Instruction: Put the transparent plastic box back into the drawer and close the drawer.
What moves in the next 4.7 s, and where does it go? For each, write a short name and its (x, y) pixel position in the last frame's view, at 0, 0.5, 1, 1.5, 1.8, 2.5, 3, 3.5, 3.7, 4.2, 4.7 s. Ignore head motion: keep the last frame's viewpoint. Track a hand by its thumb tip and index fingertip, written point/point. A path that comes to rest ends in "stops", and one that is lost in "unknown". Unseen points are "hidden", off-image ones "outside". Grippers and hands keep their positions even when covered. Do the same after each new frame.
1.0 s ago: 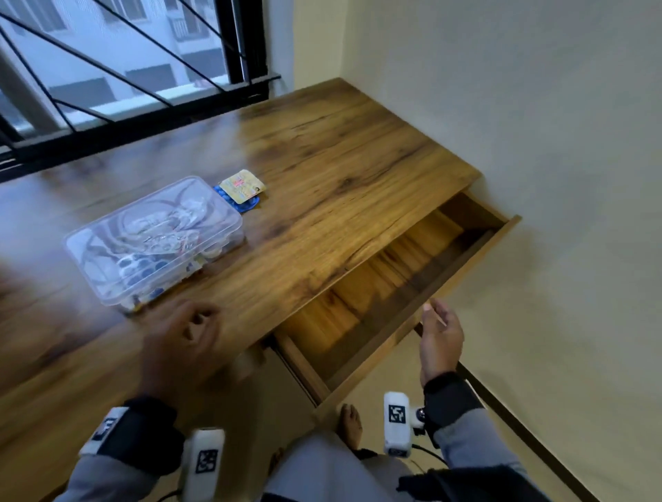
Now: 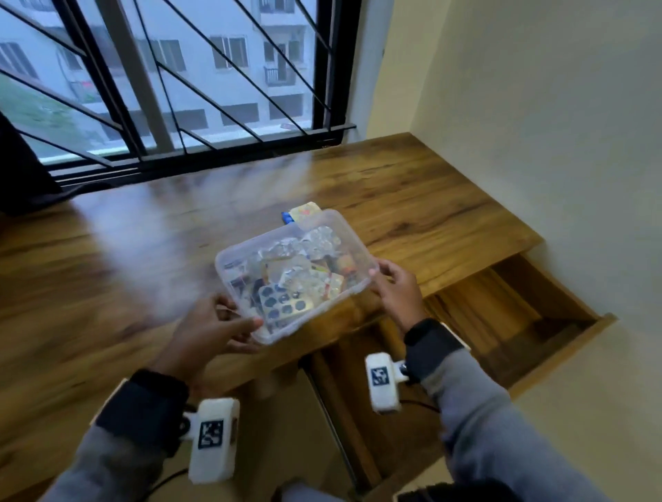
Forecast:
transparent plastic box of medicines: (296, 274) (468, 336) (454, 337) (461, 328) (461, 328) hidden hidden hidden hidden hidden hidden
wooden desk drawer: (460, 357) (460, 357) (460, 357) (460, 357) (467, 351) (436, 313) hidden hidden hidden hidden hidden
yellow pill blister pack: (304, 210) (304, 210) (304, 210) (304, 210) (304, 210) (304, 210) (304, 210) (308, 217) (304, 219) (267, 223) (247, 231)
blue pill blister pack: (288, 217) (288, 217) (288, 217) (288, 217) (288, 217) (288, 217) (288, 217) (300, 230) (295, 230) (291, 220) (283, 224)
left hand: (257, 322)/(239, 309) (445, 383)/(421, 355) (426, 377)/(406, 355) (453, 379)/(439, 369) (480, 442)/(468, 411) (400, 370)/(383, 316) (357, 320)/(347, 289) (284, 240)/(282, 242) (288, 238)/(284, 242) (252, 218)/(257, 226) (241, 233)/(233, 236)
right hand: (369, 271)/(366, 262) (528, 331)/(521, 333) (496, 342)/(499, 336) (516, 363)/(511, 348) (533, 397)/(545, 400) (467, 326)/(472, 329) (401, 270)/(418, 272) (308, 222)/(321, 212) (308, 220)/(316, 218) (285, 225)/(279, 219) (285, 230)/(293, 215)

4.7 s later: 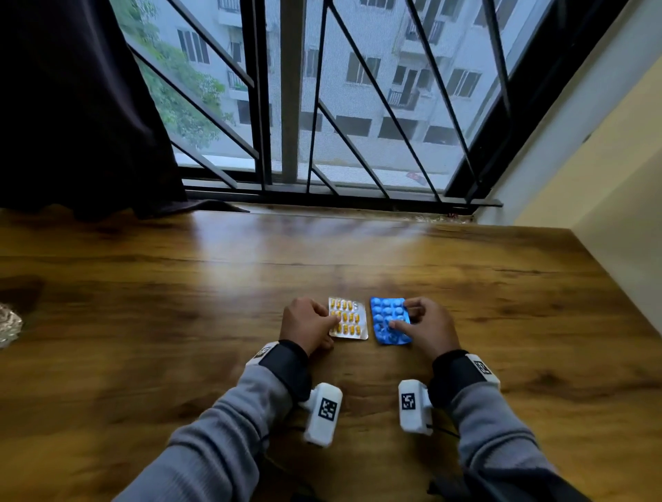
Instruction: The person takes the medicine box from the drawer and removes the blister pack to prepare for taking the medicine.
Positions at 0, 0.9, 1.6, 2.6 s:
blue pill blister pack: (390, 320) (382, 316) (375, 320) (375, 320)
clear drinking glass: (6, 325) (6, 325) (6, 325) (73, 314)
left hand: (340, 319)/(332, 322) (323, 315)/(312, 315) outside (34, 346)/(15, 321)
right hand: (389, 325)/(403, 308) (379, 308)/(392, 295) (42, 343)/(47, 324) (42, 355)/(70, 298)

